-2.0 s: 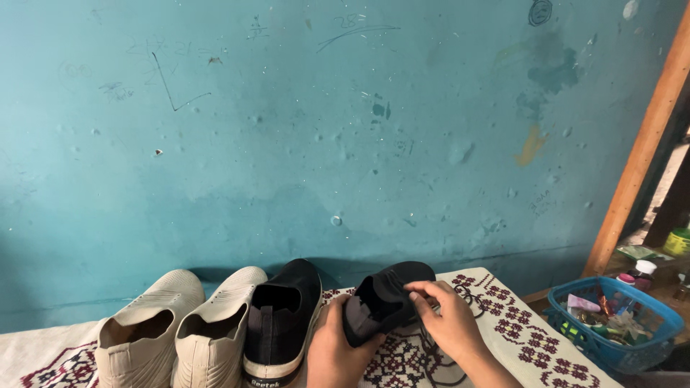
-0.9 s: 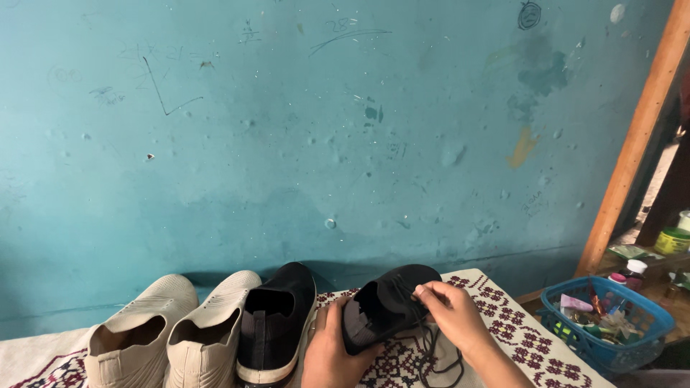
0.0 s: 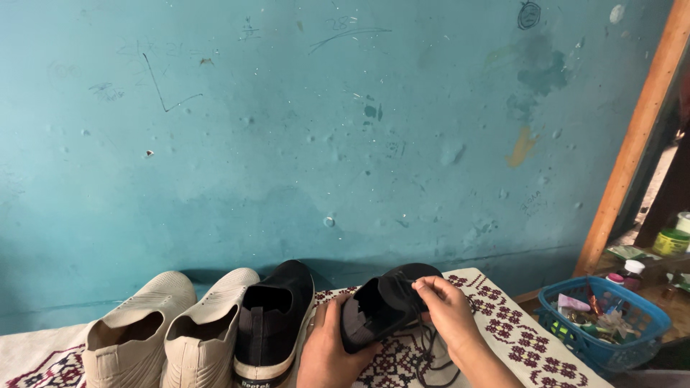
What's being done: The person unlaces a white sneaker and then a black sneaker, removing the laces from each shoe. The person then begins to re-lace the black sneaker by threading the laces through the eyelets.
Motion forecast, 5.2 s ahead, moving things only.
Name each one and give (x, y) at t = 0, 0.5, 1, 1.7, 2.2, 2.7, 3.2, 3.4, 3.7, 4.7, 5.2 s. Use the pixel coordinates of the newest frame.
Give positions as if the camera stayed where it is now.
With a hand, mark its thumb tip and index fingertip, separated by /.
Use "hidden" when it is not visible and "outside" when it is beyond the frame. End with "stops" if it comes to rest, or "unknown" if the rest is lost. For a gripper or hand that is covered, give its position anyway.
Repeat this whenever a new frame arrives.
black shoelace: (427, 341) (430, 348) (434, 345) (437, 338) (439, 336) (438, 330) (436, 338) (438, 339) (421, 295) (437, 334) (431, 336)
right hand: (418, 280)/(412, 285) (407, 302)/(407, 298) (437, 271)/(428, 276) (424, 283)/(425, 282) (429, 282)/(433, 286) (458, 261)/(457, 261) (419, 289)/(420, 287) (416, 293)/(417, 290) (410, 295)/(411, 294) (454, 289)/(450, 292) (419, 284)/(430, 292)

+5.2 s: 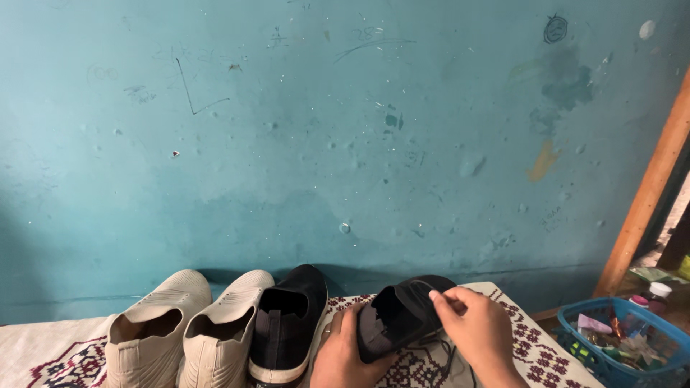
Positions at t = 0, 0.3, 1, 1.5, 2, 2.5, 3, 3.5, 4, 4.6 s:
black shoelace: (445, 348) (447, 354) (451, 354) (436, 311) (446, 354) (441, 352) (448, 357) (465, 335) (452, 336) (445, 353)
right hand: (435, 295)/(446, 303) (429, 300)/(429, 297) (448, 293)/(458, 280) (431, 303)/(434, 302) (447, 296)/(438, 301) (427, 302)/(430, 287) (434, 296)/(431, 299) (478, 269)/(477, 263) (449, 287)/(453, 288) (441, 295)/(442, 292)

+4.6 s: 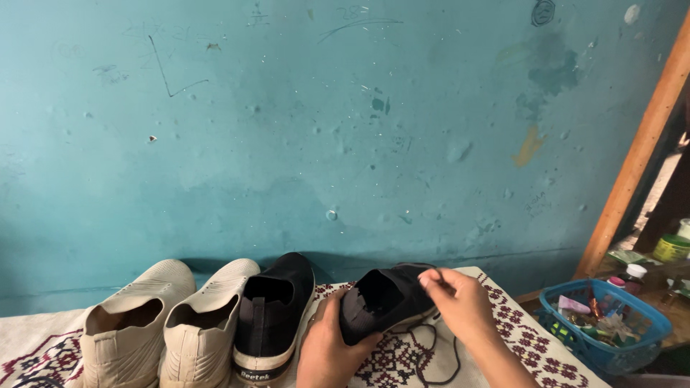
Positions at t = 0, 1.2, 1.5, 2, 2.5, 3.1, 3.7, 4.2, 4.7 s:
black shoelace: (430, 338) (432, 325) (448, 327) (438, 335) (436, 334) (439, 330) (431, 337) (419, 294) (422, 288)
left hand: (377, 336)/(346, 284) (379, 342)/(353, 291) (379, 341)/(349, 288) (381, 348)/(357, 286) (380, 345)/(355, 286) (378, 349)/(352, 289) (375, 356)/(359, 293) (378, 350)/(353, 292) (378, 347)/(347, 289)
right hand: (427, 282)/(427, 278) (445, 280)/(444, 276) (473, 275)/(483, 262) (439, 289)/(442, 282) (422, 271)/(427, 242) (441, 280)/(442, 269) (411, 272)/(417, 250) (418, 293)/(419, 284) (426, 290)/(427, 289)

